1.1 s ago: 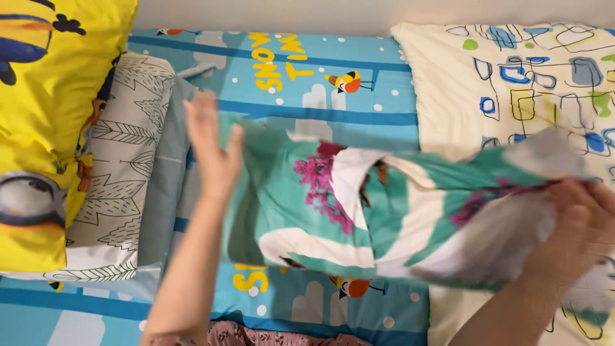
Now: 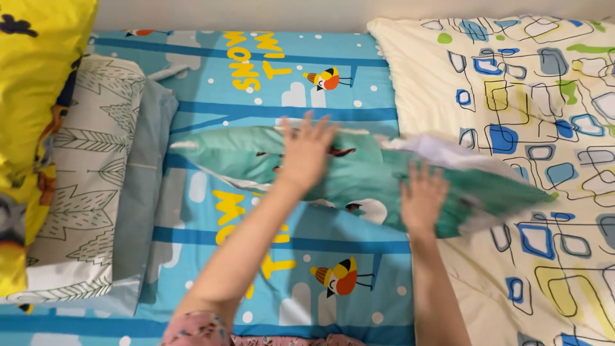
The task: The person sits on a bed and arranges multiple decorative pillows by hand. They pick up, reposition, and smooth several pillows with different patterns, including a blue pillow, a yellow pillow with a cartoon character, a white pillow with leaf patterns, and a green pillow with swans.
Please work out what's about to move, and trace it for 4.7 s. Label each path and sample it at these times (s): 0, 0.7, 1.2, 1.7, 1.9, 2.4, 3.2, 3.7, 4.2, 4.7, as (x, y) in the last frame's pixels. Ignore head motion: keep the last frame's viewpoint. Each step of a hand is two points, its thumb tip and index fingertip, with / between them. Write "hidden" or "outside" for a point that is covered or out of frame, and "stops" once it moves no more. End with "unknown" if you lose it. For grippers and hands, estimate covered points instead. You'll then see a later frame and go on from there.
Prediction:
green pillow with swans: (360, 178) (367, 176) (372, 176) (334, 180) (337, 172) (346, 176) (312, 181) (312, 175) stops
left hand: (333, 155)/(339, 131) (286, 152)/(271, 127) (243, 173)/(246, 154) (268, 106)/(247, 75) (316, 172)/(310, 146) (222, 162)/(211, 160) (236, 209)/(227, 185) (213, 256)/(201, 236) (249, 286)/(243, 257) outside
right hand: (400, 191)/(411, 169) (436, 170)/(453, 153) (467, 210)/(489, 209) (428, 131)/(465, 113) (338, 177)/(352, 154) (465, 179)/(475, 180) (407, 196)/(427, 177) (401, 281)/(420, 261) (365, 321)/(372, 291) outside/(503, 322)

